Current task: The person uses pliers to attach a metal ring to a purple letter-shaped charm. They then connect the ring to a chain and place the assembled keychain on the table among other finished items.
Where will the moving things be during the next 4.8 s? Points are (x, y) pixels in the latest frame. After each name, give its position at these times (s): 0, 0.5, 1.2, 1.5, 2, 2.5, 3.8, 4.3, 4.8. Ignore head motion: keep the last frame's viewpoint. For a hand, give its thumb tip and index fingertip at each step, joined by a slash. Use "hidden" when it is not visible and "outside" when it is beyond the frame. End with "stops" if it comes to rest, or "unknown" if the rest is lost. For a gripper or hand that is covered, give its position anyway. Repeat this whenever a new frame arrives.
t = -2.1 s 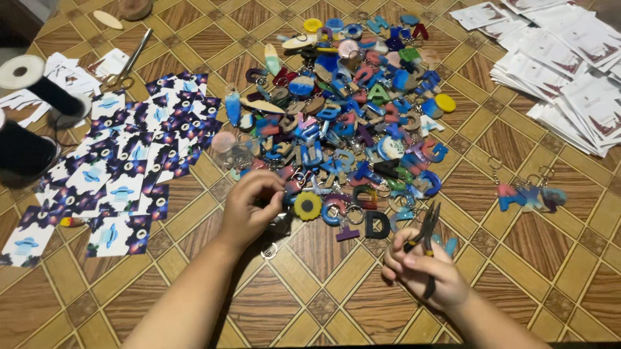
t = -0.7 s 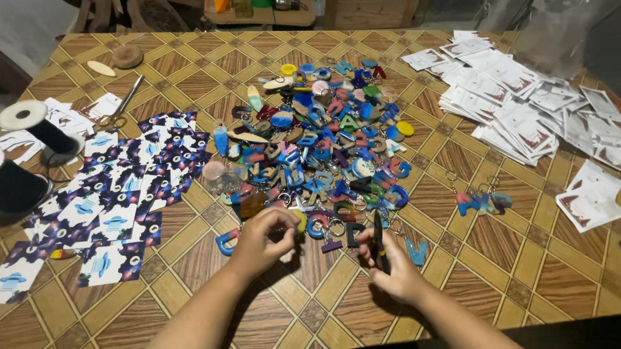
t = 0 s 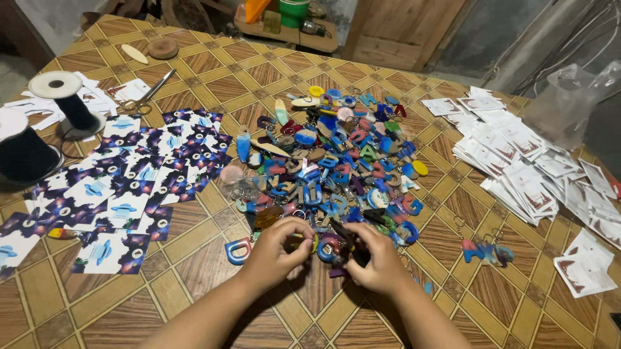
black needle-nose pliers: (349, 241) (350, 249) (336, 250) (335, 248) (337, 248) (337, 251) (337, 255) (338, 254) (338, 225)
left hand: (309, 242)/(311, 241) (320, 240)/(324, 240) (313, 244)/(311, 243) (312, 244)/(310, 244) (314, 245)/(312, 245) (314, 245)/(310, 245) (313, 250)/(311, 250) (312, 246)/(311, 247) (318, 219)/(318, 216)
right hand: (347, 258)/(341, 228) (348, 264)/(343, 231) (344, 266)/(340, 237) (343, 263)/(342, 234) (344, 261)/(343, 235) (343, 263)/(342, 239) (345, 266)/(341, 247) (345, 264)/(340, 246) (340, 247)/(342, 227)

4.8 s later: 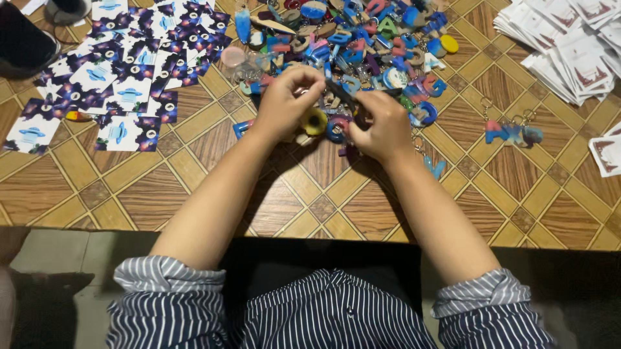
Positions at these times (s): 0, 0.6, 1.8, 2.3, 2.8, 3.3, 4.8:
left hand: (323, 84)/(324, 81) (334, 98)/(326, 81) (322, 86)/(325, 78) (326, 91)/(324, 85) (320, 82)/(314, 79) (318, 77)/(311, 69) (318, 88)/(316, 84)

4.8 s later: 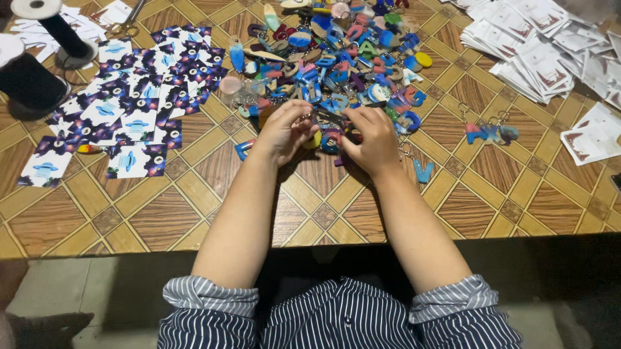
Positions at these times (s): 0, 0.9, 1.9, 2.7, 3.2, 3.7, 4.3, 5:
black needle-nose pliers: (339, 122) (338, 120) (339, 119) (341, 119) (341, 116) (343, 124) (342, 134) (344, 134)
left hand: (311, 109)/(309, 105) (313, 109)/(310, 105) (317, 109)/(311, 102) (314, 108)/(308, 103) (309, 106)/(303, 102) (311, 105)/(302, 99) (314, 109)/(309, 103) (321, 115)/(316, 104)
right hand: (342, 136)/(342, 112) (343, 136)/(343, 114) (342, 133)/(346, 112) (339, 131)/(345, 111) (341, 130)/(346, 109) (345, 138)/(337, 129) (349, 142)/(335, 138) (349, 139)/(337, 136)

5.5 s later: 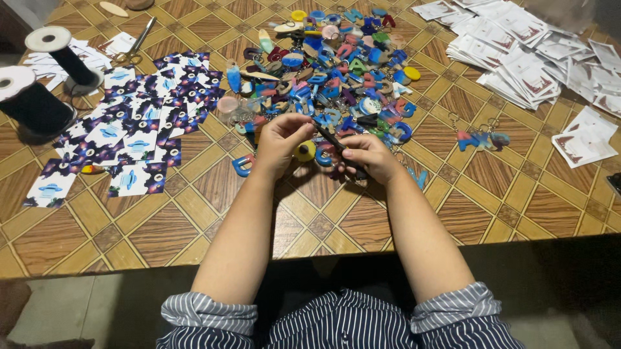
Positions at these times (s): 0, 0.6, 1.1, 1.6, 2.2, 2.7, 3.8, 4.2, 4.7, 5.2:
black needle-nose pliers: (338, 145) (340, 136) (335, 142) (336, 145) (334, 144) (335, 140) (334, 142) (332, 141) (334, 137) (350, 129)
metal key ring with chain: hidden (302, 142) (294, 152) (292, 155) (290, 161) (289, 162) (289, 163) (287, 162) (287, 160) (308, 130)
right hand: (345, 155)/(332, 149) (343, 151)/(343, 132) (334, 154)/(331, 135) (335, 156)/(333, 138) (334, 155)/(332, 138) (336, 151)/(336, 131) (334, 145)/(335, 134) (331, 143)/(336, 135) (335, 147)/(337, 134) (337, 141)/(345, 130)

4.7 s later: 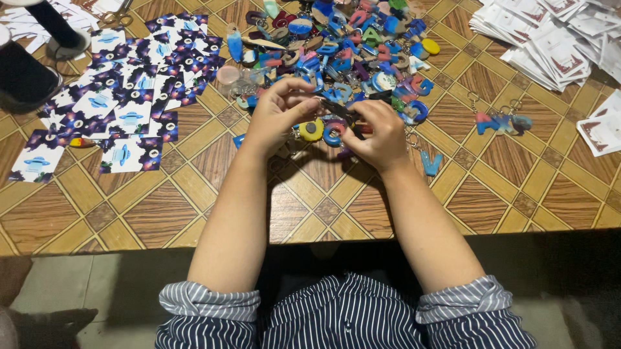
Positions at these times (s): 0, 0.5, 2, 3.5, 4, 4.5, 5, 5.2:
black needle-nose pliers: (345, 114) (364, 107) (341, 122) (342, 112) (351, 111) (353, 112) (370, 105) (378, 105)
metal key ring with chain: (294, 139) (318, 106) (309, 98) (320, 102) (324, 114) (337, 127) (337, 124) (325, 120)
left hand: (316, 101)/(310, 87) (318, 102)/(312, 89) (306, 91)/(304, 78) (314, 92)/(312, 80) (312, 104)/(317, 87) (344, 127)/(343, 114) (340, 120)/(335, 105) (328, 105)/(325, 95)
right hand: (346, 126)/(349, 111) (349, 119)/(358, 107) (342, 140)/(350, 118) (324, 131)/(331, 120) (339, 128)/(340, 121) (340, 128)/(341, 120) (350, 118)/(352, 109) (355, 133)/(358, 102)

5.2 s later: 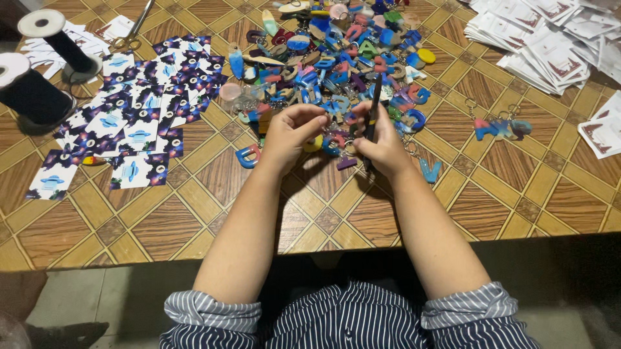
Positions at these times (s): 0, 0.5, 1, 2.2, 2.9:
black needle-nose pliers: (373, 116) (342, 123) (341, 125) (343, 129) (345, 133)
metal key ring with chain: (322, 132) (311, 121) (313, 122) (298, 154) (293, 159)
left hand: (325, 118)/(321, 108) (314, 107)/(311, 102) (316, 111)/(315, 106) (316, 115)/(319, 113) (317, 126)/(319, 123)
right hand: (351, 143)/(353, 114) (348, 146)/(341, 116) (347, 146)/(340, 122) (350, 146)/(343, 125) (355, 148)/(345, 127)

